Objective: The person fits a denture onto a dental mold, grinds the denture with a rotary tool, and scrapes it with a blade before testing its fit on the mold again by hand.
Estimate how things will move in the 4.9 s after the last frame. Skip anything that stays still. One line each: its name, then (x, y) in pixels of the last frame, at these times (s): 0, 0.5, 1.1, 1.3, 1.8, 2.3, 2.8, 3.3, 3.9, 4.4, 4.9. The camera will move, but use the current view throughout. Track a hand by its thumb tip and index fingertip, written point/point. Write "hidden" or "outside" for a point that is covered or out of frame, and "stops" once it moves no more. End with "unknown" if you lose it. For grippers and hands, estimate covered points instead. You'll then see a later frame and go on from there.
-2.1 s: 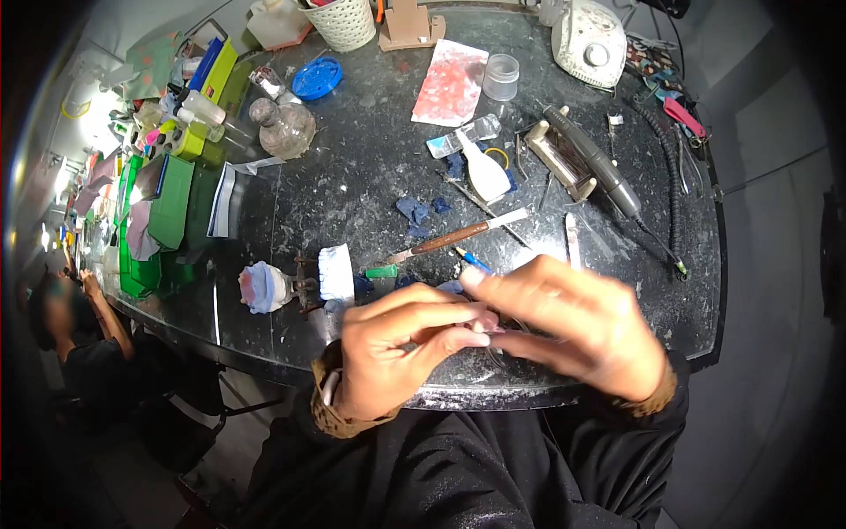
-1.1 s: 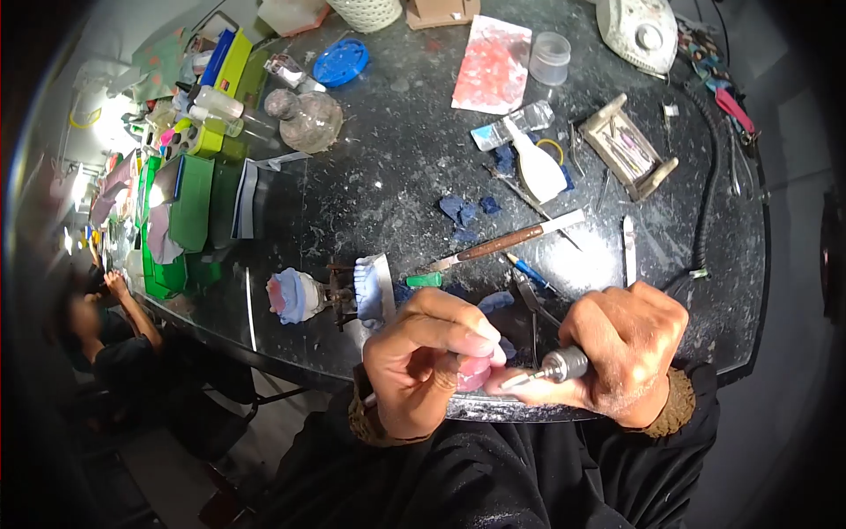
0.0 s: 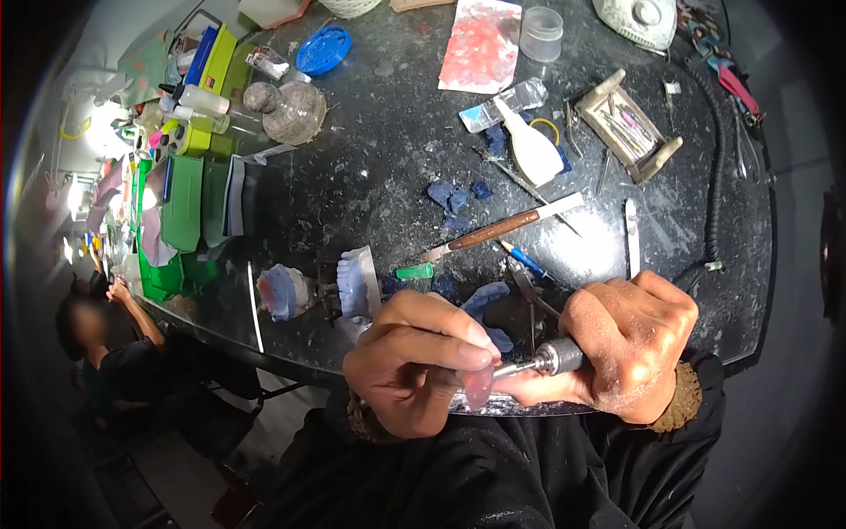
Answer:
small pink partial denture: (477, 385) (497, 397) (494, 395) (493, 396) (491, 395) (492, 403) (491, 404) (492, 409) (495, 409) (493, 423) (490, 370)
gray rotary grinding handpiece: (567, 353) (573, 363) (577, 362) (580, 362) (578, 363) (585, 366) (586, 367) (592, 371) (594, 370) (596, 380) (678, 268)
left hand: (470, 363)/(479, 350) (482, 363)/(481, 371) (485, 372)/(478, 369) (486, 375)/(477, 368) (486, 370)/(478, 368) (485, 369)/(477, 376) (487, 376)/(476, 380) (489, 380)/(478, 384) (488, 374)/(483, 387) (474, 373)/(483, 402) (475, 380)/(466, 350)
right hand: (497, 375)/(593, 347) (500, 405)/(581, 343) (493, 391)/(575, 340) (493, 392)/(575, 339) (488, 391)/(570, 338) (493, 392)/(578, 340) (487, 398)/(574, 341) (491, 398)/(576, 341) (495, 391)/(575, 340) (500, 396)/(584, 347) (563, 341)/(658, 263)

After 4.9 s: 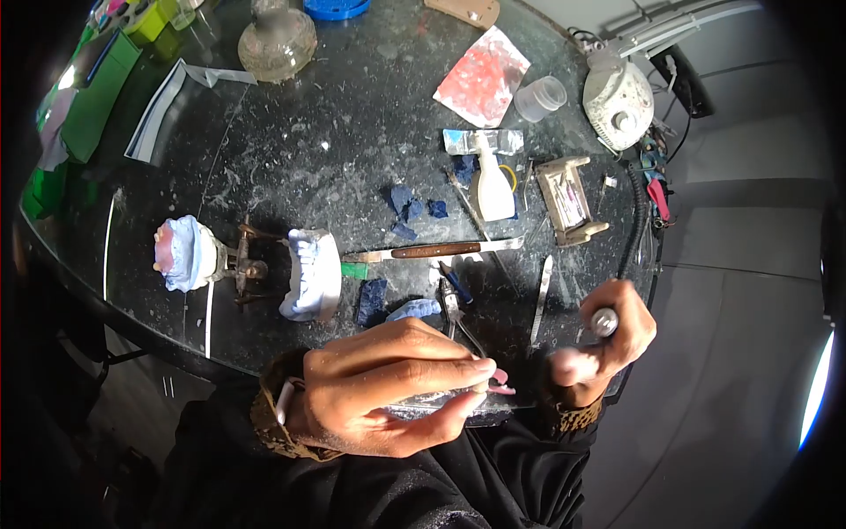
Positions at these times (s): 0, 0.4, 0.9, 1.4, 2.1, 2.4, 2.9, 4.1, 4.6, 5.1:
small pink partial denture: (498, 384) (494, 377) (475, 364) (483, 377) (468, 355) (526, 371) (518, 343) (505, 372) (502, 371) (497, 351)
gray rotary grinding handpiece: (605, 320) (646, 236) (583, 173) (594, 210) stops
light blue dental arch mold: (414, 311) (414, 311) (414, 311) (414, 311) (399, 344) (409, 347) (450, 344) (458, 361) (457, 372) (468, 341)
left hand: (472, 393)/(482, 366) (471, 395)/(474, 370) (459, 381)/(459, 360) (470, 386)/(479, 363) (421, 372)/(419, 306) (461, 411)/(427, 288) (483, 357)/(471, 294) (493, 374)/(515, 325) (496, 394)/(502, 339) (495, 363)/(491, 317)
right hand: (545, 361)/(593, 314) (645, 252)/(664, 228) (587, 188)/(600, 165) (500, 383)/(503, 365) (472, 354)/(478, 341) (525, 364)/(525, 351) (517, 351)/(531, 334) (503, 395)/(498, 341) (498, 392)/(495, 350) (495, 378)/(521, 326)

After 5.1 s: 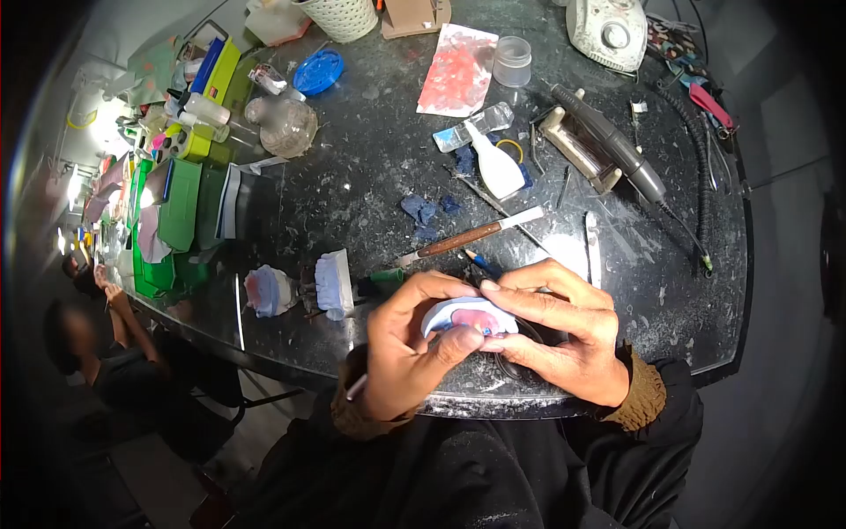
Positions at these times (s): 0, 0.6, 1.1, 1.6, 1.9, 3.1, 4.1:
small pink partial denture: (475, 320) (485, 334) (497, 309) (498, 323) (502, 331) (503, 335) (475, 312)
light blue dental arch mold: (467, 316) (480, 325) (477, 307) (476, 330) (481, 339) (480, 347) (452, 318)
left hand: (475, 333)/(468, 286) (497, 337)/(479, 297) (497, 327)/(468, 275) (461, 314)/(470, 294) (465, 318)/(481, 303) (469, 340)/(463, 328) (464, 340)/(434, 285)
right hand: (487, 350)/(484, 288) (501, 320)/(489, 288) (499, 318)/(491, 271) (488, 335)/(466, 297) (491, 326)/(478, 311) (512, 328)/(482, 319) (488, 359)/(477, 279)

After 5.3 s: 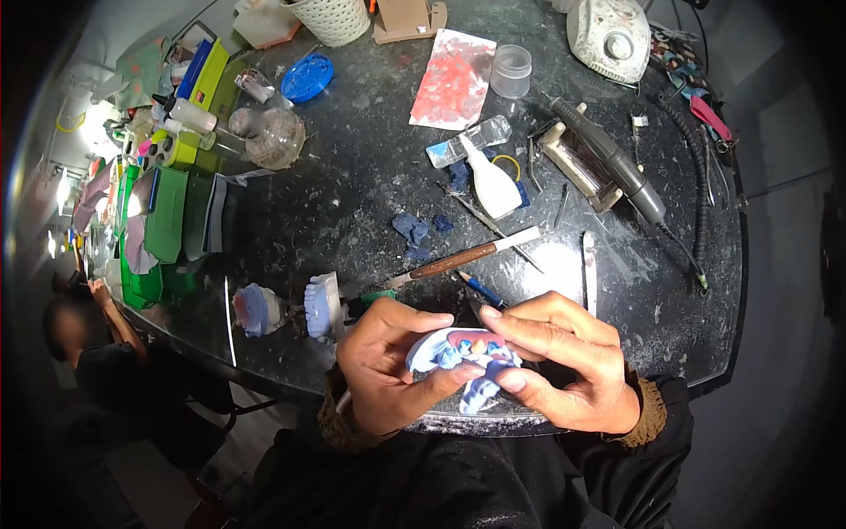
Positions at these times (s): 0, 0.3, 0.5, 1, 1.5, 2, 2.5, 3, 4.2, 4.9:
small pink partial denture: (476, 341) (477, 342) (477, 342) (477, 341) (485, 349) (464, 430) (458, 485) hidden hidden (468, 425)
light blue dental arch mold: (463, 360) (464, 362) (464, 361) (463, 358) (479, 361) (450, 421) (441, 480) (445, 496) (406, 460) (416, 354)
left hand: (468, 371)/(440, 325) (471, 374)/(437, 335) (472, 377)/(433, 335) (471, 379)/(435, 338) (472, 419)/(501, 305) (471, 464)/(463, 374) (454, 479)/(438, 455) (444, 506)/(455, 477) (404, 474)/(395, 444) (433, 437)/(422, 414)
right hand: (498, 381)/(489, 315) (497, 381)/(487, 317) (499, 376)/(486, 315) (503, 363)/(483, 312) (513, 349)/(491, 318) (480, 404)/(449, 386) (456, 490)/(459, 441) (447, 499)/(451, 470) (522, 487)/(510, 483) (485, 431)/(464, 334)

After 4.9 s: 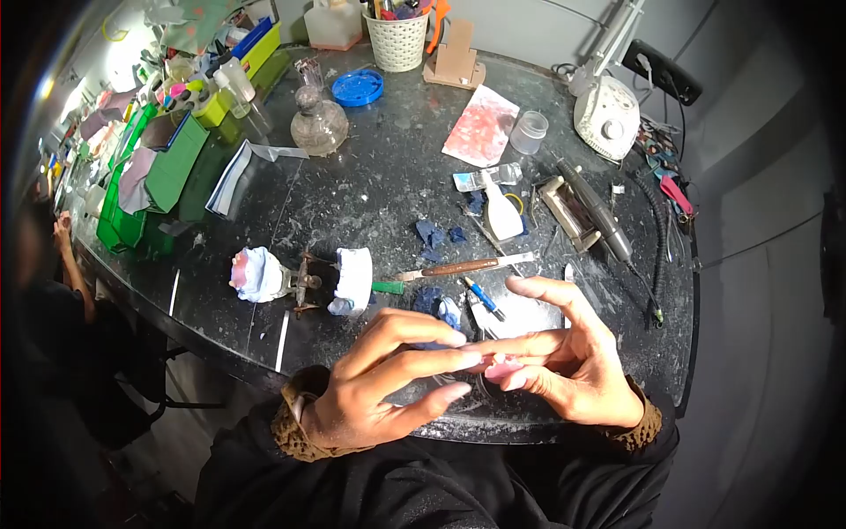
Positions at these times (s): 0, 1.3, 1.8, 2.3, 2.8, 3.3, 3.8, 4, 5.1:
small pink partial denture: (502, 369) (419, 361) (436, 335) (418, 323) (451, 326) (436, 339) (425, 354) (417, 364) (444, 394)
flat steel scalpel: (568, 299) (568, 299) (568, 299) (568, 299) (570, 303) (571, 307) (573, 312) (571, 327) (540, 454)
left hand: (463, 389)/(469, 351) (411, 365)/(408, 350) (429, 352)/(433, 318) (413, 336)/(414, 304) (435, 344)/(448, 313) (426, 356)/(436, 325) (417, 370)/(413, 337) (422, 375)/(410, 342) (444, 379)/(437, 380)
right hand: (514, 379)/(511, 282) (589, 210)/(585, 157) (599, 207)/(595, 151) (556, 271)/(554, 258) (525, 273)/(523, 250) (578, 310)/(583, 284) (587, 341)/(596, 332) (602, 339)/(609, 327) (463, 466)/(487, 443)

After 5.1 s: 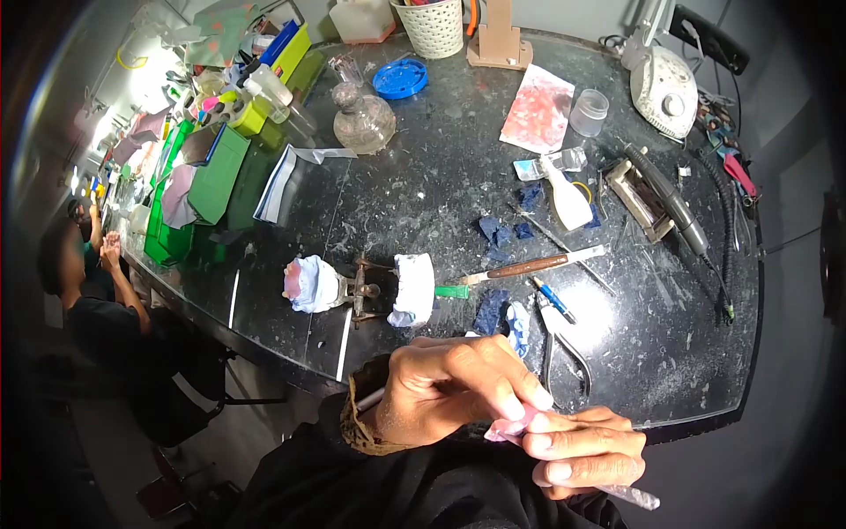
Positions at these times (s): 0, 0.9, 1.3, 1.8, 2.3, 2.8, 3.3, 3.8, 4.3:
small pink partial denture: (509, 425) (522, 425) (528, 425) (519, 413) (515, 400) (515, 401) (511, 399) (519, 410) (512, 405)
flat steel scalpel: (601, 483) (543, 485) (544, 487) (598, 474) (585, 487) (605, 449) (589, 478) (587, 479) (595, 468)
left hand: (510, 406)/(502, 411) (522, 416)/(524, 412) (526, 417)/(527, 411) (520, 399)/(514, 396) (509, 380)/(507, 384) (507, 374)/(507, 384) (502, 371)/(504, 384) (511, 390)/(510, 390) (503, 376)/(502, 391)
right hand: (521, 491)/(549, 474) (499, 468)/(514, 490) (509, 449)/(531, 488) (521, 460)/(576, 458) (508, 467)/(561, 449) (558, 443)/(578, 411) (513, 469)/(562, 443) (498, 452)/(568, 444) (509, 472)/(578, 440)

